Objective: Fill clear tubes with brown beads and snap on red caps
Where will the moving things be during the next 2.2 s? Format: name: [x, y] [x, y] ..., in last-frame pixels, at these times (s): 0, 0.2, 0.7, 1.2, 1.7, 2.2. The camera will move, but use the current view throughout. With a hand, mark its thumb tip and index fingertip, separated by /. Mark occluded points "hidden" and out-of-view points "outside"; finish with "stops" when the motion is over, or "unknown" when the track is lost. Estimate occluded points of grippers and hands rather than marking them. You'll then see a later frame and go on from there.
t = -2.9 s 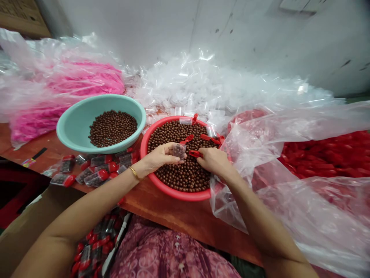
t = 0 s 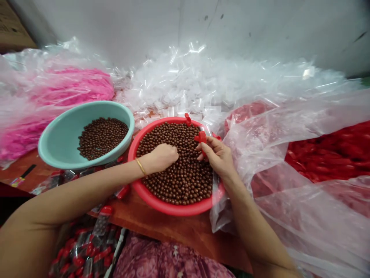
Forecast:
clear plastic tube: [179, 130] [178, 138] [176, 164] [170, 170] stops
red cap with loop: [201, 137] [204, 137] [213, 141] [180, 160] [180, 160] [183, 159]
left hand: [173, 156]/[171, 159] [176, 160]/[180, 163] [180, 170]/[179, 163] [174, 172]/[177, 168] [174, 174]/[172, 175] [173, 176]/[172, 175]
right hand: [200, 143]/[196, 139] [203, 142]/[201, 138] [202, 144]/[205, 146] [181, 162]/[189, 159] [182, 166]/[177, 158] [186, 164]/[181, 155]

